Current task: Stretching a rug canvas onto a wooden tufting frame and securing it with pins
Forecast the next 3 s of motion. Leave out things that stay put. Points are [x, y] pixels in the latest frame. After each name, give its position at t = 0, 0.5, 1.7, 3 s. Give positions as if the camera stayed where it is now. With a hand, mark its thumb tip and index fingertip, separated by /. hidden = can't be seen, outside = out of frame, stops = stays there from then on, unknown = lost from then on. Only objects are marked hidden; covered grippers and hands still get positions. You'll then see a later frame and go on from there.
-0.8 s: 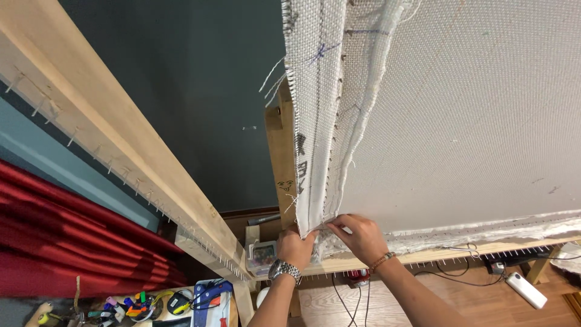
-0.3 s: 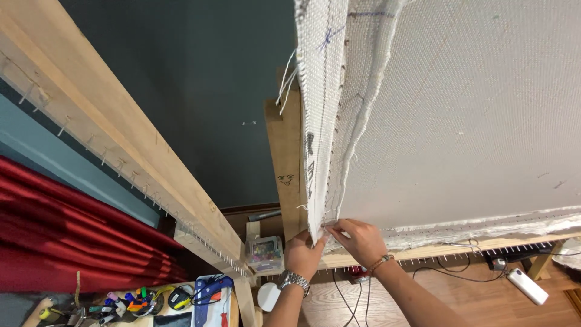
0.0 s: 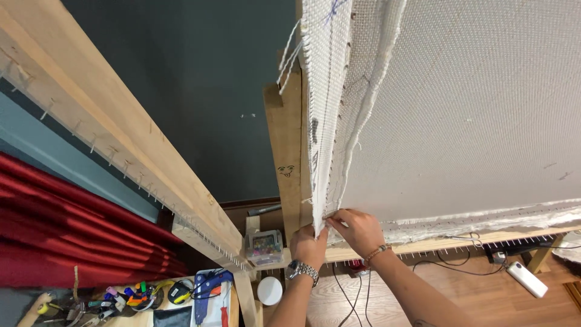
white woven rug canvas: [436, 111] [434, 112] [423, 122] [428, 146]
left hand: [325, 227]/[320, 228] [318, 229]/[309, 243] [319, 225]/[305, 235] [326, 239]/[317, 248]
right hand: [328, 221]/[334, 224] [326, 221]/[333, 222] [328, 220]/[333, 219] [332, 235]/[339, 233]

